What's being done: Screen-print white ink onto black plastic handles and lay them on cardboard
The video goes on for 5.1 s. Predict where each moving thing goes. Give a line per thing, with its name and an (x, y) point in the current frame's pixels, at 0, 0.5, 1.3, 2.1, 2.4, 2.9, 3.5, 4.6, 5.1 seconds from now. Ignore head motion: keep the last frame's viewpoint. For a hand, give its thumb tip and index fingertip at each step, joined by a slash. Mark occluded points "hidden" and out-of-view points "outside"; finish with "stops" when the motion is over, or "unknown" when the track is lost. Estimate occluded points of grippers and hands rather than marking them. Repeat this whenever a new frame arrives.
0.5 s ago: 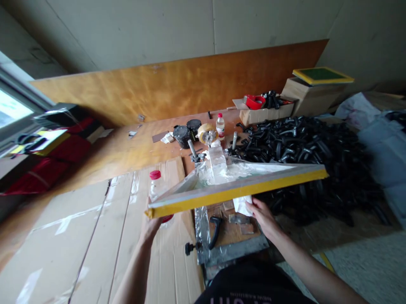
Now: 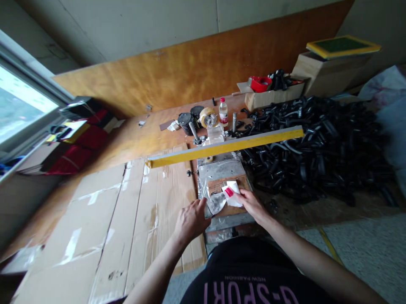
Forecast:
black plastic handle: (215, 204) (215, 204) (215, 204) hidden hidden (214, 206) (211, 210) (252, 176) hidden
white tissue: (233, 193) (238, 196) (234, 187) hidden hidden (209, 196) (216, 200) (286, 183) (235, 195)
clear red-capped plastic bottle: (214, 203) (218, 203) (187, 197) (187, 138) stops
left hand: (207, 217)/(206, 207) (204, 213)/(207, 204) (189, 198)/(186, 191) (195, 141)/(188, 140) unknown
right hand: (232, 194)/(230, 195) (239, 194)/(235, 197) (240, 183)/(236, 183) unknown

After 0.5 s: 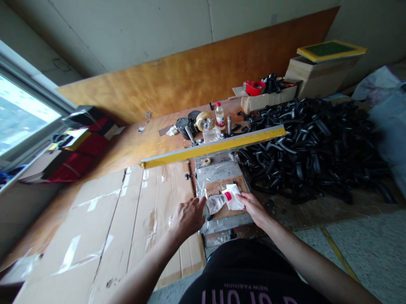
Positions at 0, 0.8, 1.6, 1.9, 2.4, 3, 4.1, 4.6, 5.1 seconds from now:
screen-printing frame with green mesh: (213, 147) (213, 147) (213, 147) (213, 147) (213, 147) (213, 147) (213, 147) (215, 147) (205, 190)
black plastic handle: (212, 206) (212, 206) hidden hidden (211, 208) (208, 213) (247, 176) hidden hidden
white tissue: (234, 197) (229, 188) hidden hidden (206, 198) (213, 202) (281, 183) (231, 196) hidden
clear red-capped plastic bottle: (213, 204) (183, 199) (184, 142) stops
left hand: (200, 215)/(204, 205) (185, 200)/(183, 194) (192, 145)/(186, 144) unknown
right hand: (234, 194)/(231, 198) (235, 184)/(232, 183) unknown

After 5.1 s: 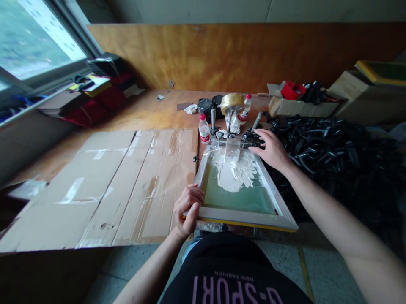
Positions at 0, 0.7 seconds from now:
screen-printing frame with green mesh: (238, 183) (227, 177)
small ink-covered squeegee: (233, 149) (234, 179)
right hand: (252, 148)/(254, 134) (235, 185)/(239, 180)

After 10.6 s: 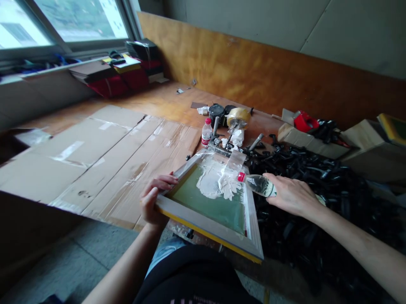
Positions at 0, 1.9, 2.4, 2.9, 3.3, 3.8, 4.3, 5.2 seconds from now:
screen-printing frame with green mesh: (213, 194) hidden hidden hidden (214, 197) (203, 194) stops
small ink-covered squeegee: (235, 162) (235, 162) (235, 162) (235, 162) (234, 164) (218, 166) (227, 173) (236, 173)
red-capped bottle of yellowish liquid: (266, 187) (264, 128) (253, 126) stops
right hand: (273, 195)/(263, 178) (260, 128)/(266, 124) (249, 129)/(256, 124) (270, 123)/(267, 122) (232, 167)/(235, 160) (218, 169)/(217, 167) (227, 175)/(226, 173) (235, 176)/(238, 175)

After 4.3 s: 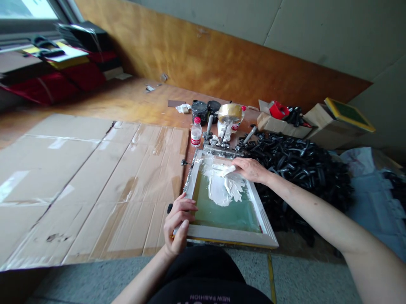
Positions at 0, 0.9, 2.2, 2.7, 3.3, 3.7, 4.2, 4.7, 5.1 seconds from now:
small ink-covered squeegee: (231, 170) (238, 167) (239, 188) (236, 168) (238, 168) (232, 163) (240, 167) (237, 169) (232, 164)
right hand: (233, 172)/(232, 170) (240, 171)/(242, 169) (243, 190)/(242, 192) (240, 172)/(241, 172) (242, 171)/(244, 169) (236, 167)/(238, 165) (242, 172)/(245, 169) (241, 172)/(242, 168) (234, 169)/(236, 166)

